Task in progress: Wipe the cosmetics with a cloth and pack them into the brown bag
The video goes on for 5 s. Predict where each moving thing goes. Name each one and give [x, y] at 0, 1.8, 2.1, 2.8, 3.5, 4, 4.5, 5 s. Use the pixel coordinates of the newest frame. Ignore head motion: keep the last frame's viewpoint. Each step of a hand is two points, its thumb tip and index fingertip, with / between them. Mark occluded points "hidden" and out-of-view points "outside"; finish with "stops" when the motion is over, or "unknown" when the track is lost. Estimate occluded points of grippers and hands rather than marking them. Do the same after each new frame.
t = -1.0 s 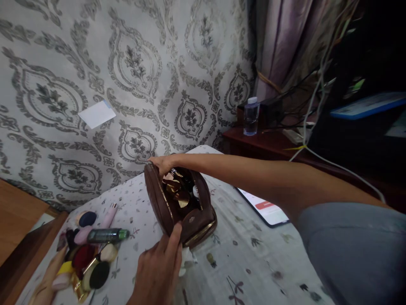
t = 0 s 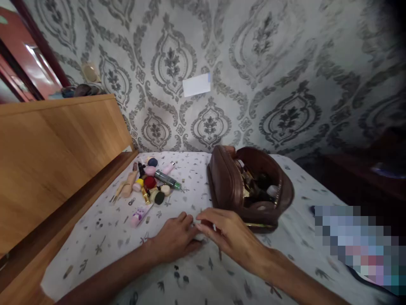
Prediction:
white wiping cloth: [197, 227] hidden [167, 174] [203, 223] [183, 239] [186, 224] [185, 236] [196, 221]
cream jar with dark blue lid: [152, 163] hidden [174, 179] [204, 232] [198, 226] [202, 225] [201, 223] [196, 230]
left hand: [199, 243]/[200, 229] [160, 154]/[155, 153] [180, 172]/[177, 169] [206, 223]/[202, 222] [188, 204]/[194, 218] [199, 222]/[202, 222] [190, 211]/[196, 226] [195, 230]/[194, 212]
right hand: [197, 224]/[195, 230] [187, 219]/[183, 217] [184, 223]/[190, 197] [193, 244]/[199, 222] [189, 250]/[199, 218] [191, 238]/[203, 215] [191, 237]/[203, 216] [189, 246]/[197, 221]

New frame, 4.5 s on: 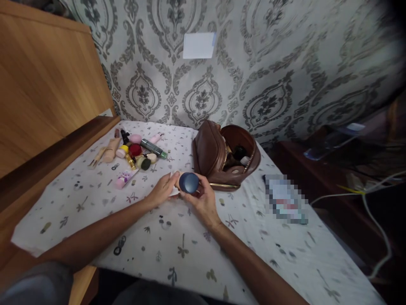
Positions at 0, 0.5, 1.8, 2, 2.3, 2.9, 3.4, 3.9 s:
white wiping cloth: [174, 191] [184, 180] [186, 187] [186, 188] [181, 184] [177, 189] [174, 189] [172, 194]
cream jar with dark blue lid: [187, 183] [184, 189] [189, 193] [190, 192] [182, 190] [179, 195] [174, 201] [174, 204]
left hand: [181, 171]/[184, 185] [184, 186]/[182, 174] [178, 192]/[185, 180] [177, 194]/[184, 180] [185, 182]/[183, 184] [180, 188]/[178, 188] [176, 186]/[172, 193] [172, 195]/[171, 199]
right hand: [180, 191]/[191, 176] [177, 199]/[184, 181] [176, 198]/[184, 188] [177, 198]/[184, 188] [175, 202]/[183, 184] [172, 206]/[179, 188] [174, 211]/[175, 191] [171, 218]/[173, 193]

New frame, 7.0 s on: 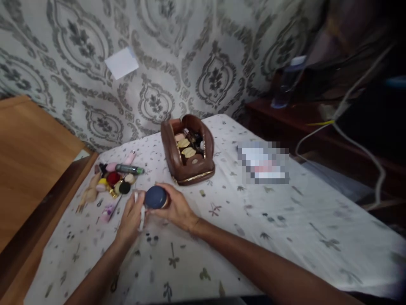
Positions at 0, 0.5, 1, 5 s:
white wiping cloth: [141, 212] [162, 202] [146, 206] hidden
cream jar with dark blue lid: [155, 198] [154, 201] [153, 204] [159, 186]
left hand: [144, 195]/[145, 195] [163, 207]/[168, 192] [140, 190]/[150, 186] unknown
right hand: [148, 214]/[153, 188] [156, 210]/[155, 200] [142, 221]/[147, 197] [154, 200]/[158, 173]

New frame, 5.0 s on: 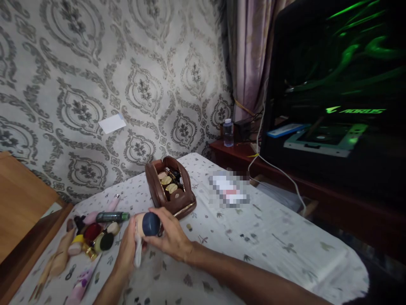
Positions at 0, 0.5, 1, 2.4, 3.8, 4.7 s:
white wiping cloth: hidden [152, 199] [153, 187] [152, 191] hidden [130, 260]
cream jar with dark blue lid: [148, 225] [165, 190] [166, 164] [158, 168] stops
right hand: [144, 241]/[147, 210] [165, 200]/[170, 176] [166, 171]/[165, 158] [160, 168]/[156, 165] [169, 164]/[167, 161] [248, 237]/[243, 226]

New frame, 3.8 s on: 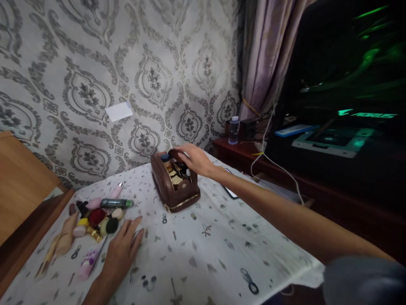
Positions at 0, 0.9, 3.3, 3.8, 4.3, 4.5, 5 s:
white wiping cloth: hidden [137, 243] [59, 206] [80, 215] [106, 227] [140, 239] [144, 234]
round pink jar: [94, 203] [94, 203] [94, 203] [103, 206] [116, 209] [149, 229] [152, 233]
left hand: [140, 230]/[142, 217] [137, 244]/[140, 236] [72, 197]/[73, 200] [99, 196]/[95, 195] [120, 209]/[118, 208] [147, 222]/[147, 217] [149, 237]/[150, 220]
right hand: [179, 154]/[177, 152] [254, 226]/[248, 216] [147, 237]/[145, 242] [149, 240]/[148, 245] [153, 242]/[149, 227] [151, 242]/[150, 219] [149, 246]/[151, 229]

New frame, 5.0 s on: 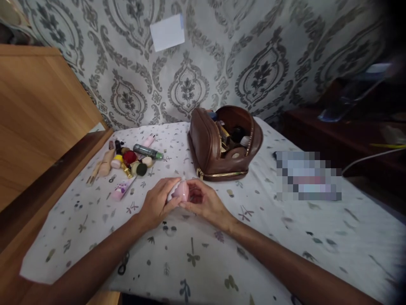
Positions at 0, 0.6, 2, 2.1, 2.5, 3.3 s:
white wiping cloth: [174, 190] [170, 191] [169, 190] [172, 191] [175, 199] [183, 196]
round pink jar: [181, 191] [179, 199] [187, 191] [187, 193] [189, 191] [190, 188]
left hand: [179, 195]/[182, 179] [178, 191]/[183, 184] [180, 192]/[179, 189] [181, 197]/[182, 181] [183, 204]/[185, 186] [184, 204]/[193, 188]
right hand: [178, 204]/[181, 188] [176, 212]/[178, 188] [182, 201]/[184, 179] [181, 203]/[181, 182] [182, 203]/[186, 184] [183, 203]/[186, 181]

